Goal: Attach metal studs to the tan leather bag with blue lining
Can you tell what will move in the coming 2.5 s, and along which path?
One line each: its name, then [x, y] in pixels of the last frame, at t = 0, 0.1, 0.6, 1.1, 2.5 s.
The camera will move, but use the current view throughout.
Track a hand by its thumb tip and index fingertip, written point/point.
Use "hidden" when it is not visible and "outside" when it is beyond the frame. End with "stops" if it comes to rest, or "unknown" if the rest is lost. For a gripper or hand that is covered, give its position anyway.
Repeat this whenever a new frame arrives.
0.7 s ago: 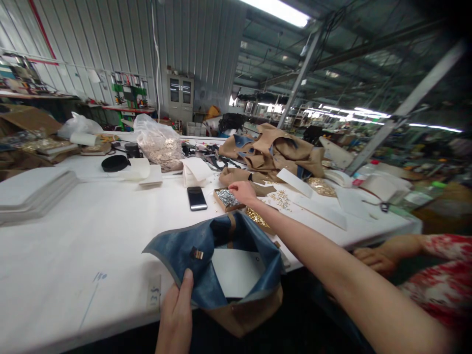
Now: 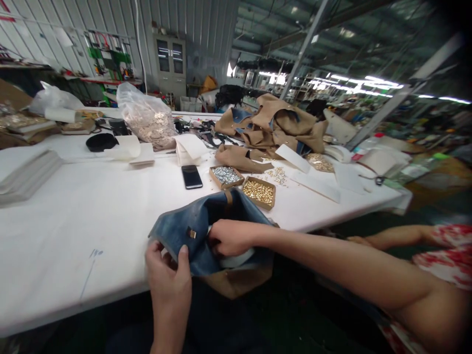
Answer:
tan leather bag with blue lining: [218, 241] [216, 241] [227, 242] [228, 240] [224, 244]
left hand: [185, 241]/[168, 236] [187, 243]/[163, 237] [220, 251]/[201, 233] [203, 260]/[206, 235] [193, 256]/[188, 230]
right hand: [219, 251]/[217, 255] [214, 251]/[213, 253] [210, 249]/[209, 252] [210, 243]/[206, 243] [208, 258]/[204, 257]

